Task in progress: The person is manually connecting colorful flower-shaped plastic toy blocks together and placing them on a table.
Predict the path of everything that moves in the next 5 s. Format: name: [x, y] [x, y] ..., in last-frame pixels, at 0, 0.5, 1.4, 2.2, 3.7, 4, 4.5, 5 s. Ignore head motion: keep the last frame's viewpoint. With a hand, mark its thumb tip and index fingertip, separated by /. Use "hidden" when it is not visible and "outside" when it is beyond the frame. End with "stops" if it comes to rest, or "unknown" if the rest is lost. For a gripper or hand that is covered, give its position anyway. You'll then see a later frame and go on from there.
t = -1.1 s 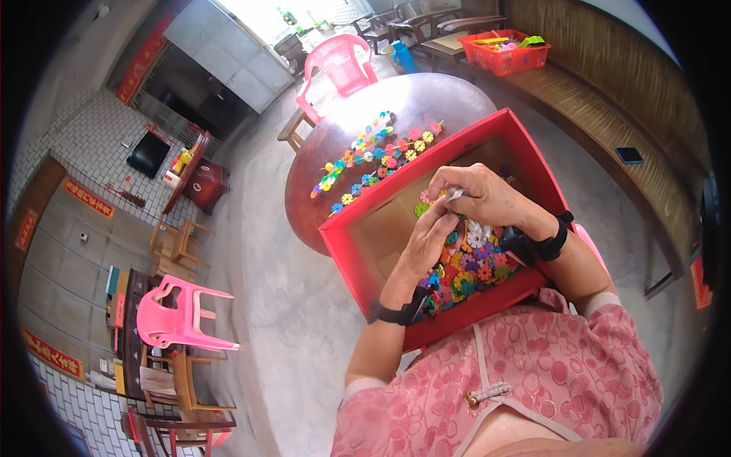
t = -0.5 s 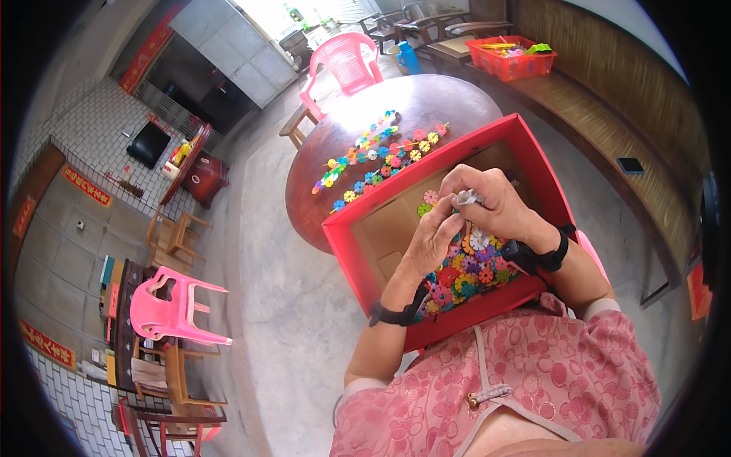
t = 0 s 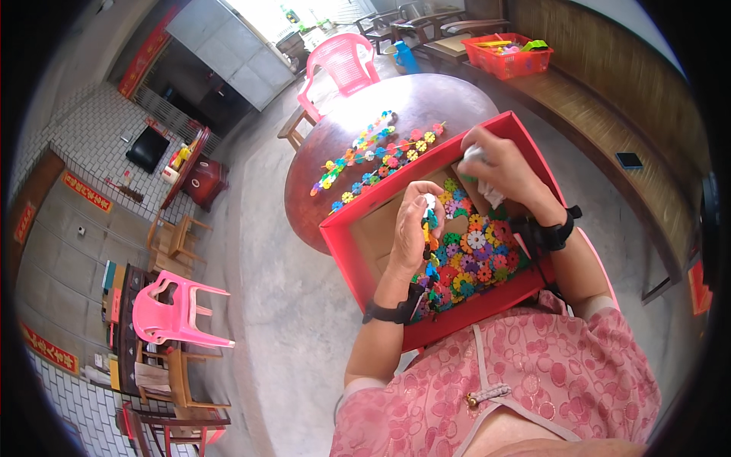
crumpled white wipe: [482, 177] [442, 213] [443, 191] [452, 195] [444, 193] [446, 204] [452, 190] [449, 199]
chain of colorful flower blocks: [431, 238] [437, 254] [442, 249] [437, 227] [447, 244] [435, 255] [437, 253] [442, 264]
left hand: [421, 191]/[440, 192] [433, 192]/[440, 173] [454, 200]/[451, 197] [440, 198]/[438, 191] [460, 208]/[452, 195] [441, 195]/[450, 193] [446, 199]/[454, 200] [473, 219]/[466, 215]
right hand: [469, 163]/[471, 147] [443, 207]/[431, 190] [452, 186]/[439, 167] [455, 194]/[441, 178] [445, 200]/[437, 184] [449, 220]/[436, 196] [452, 194]/[444, 177] [448, 211]/[445, 193]

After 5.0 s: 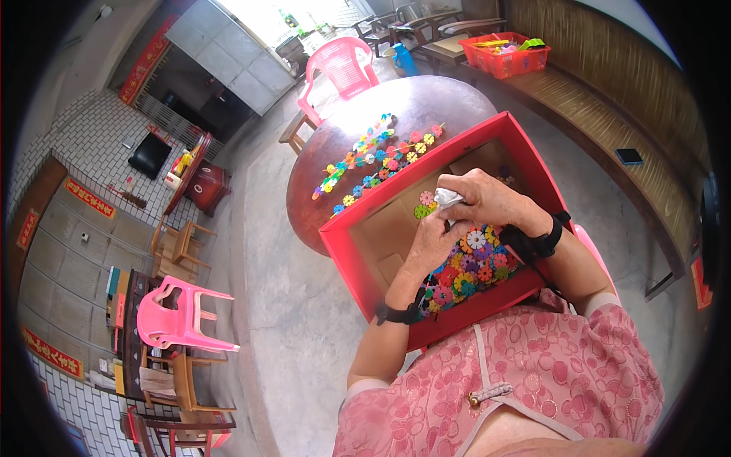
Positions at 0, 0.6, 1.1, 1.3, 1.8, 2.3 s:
crumpled white wipe: [448, 200] [458, 199] [459, 206] [462, 208] [466, 174] [446, 206]
chain of colorful flower blocks: [442, 265] hidden hidden hidden [438, 241] [438, 240]
left hand: [472, 219]/[466, 216] [460, 216]/[464, 224] [455, 221]/[464, 231] [454, 223]/[463, 232] [440, 199]/[455, 200] [424, 193]/[450, 205]
right hand: [447, 212]/[443, 194] [453, 211]/[444, 202] [455, 215]/[448, 206] [457, 217]/[449, 206] [459, 172]/[455, 163] [440, 208]/[427, 193]

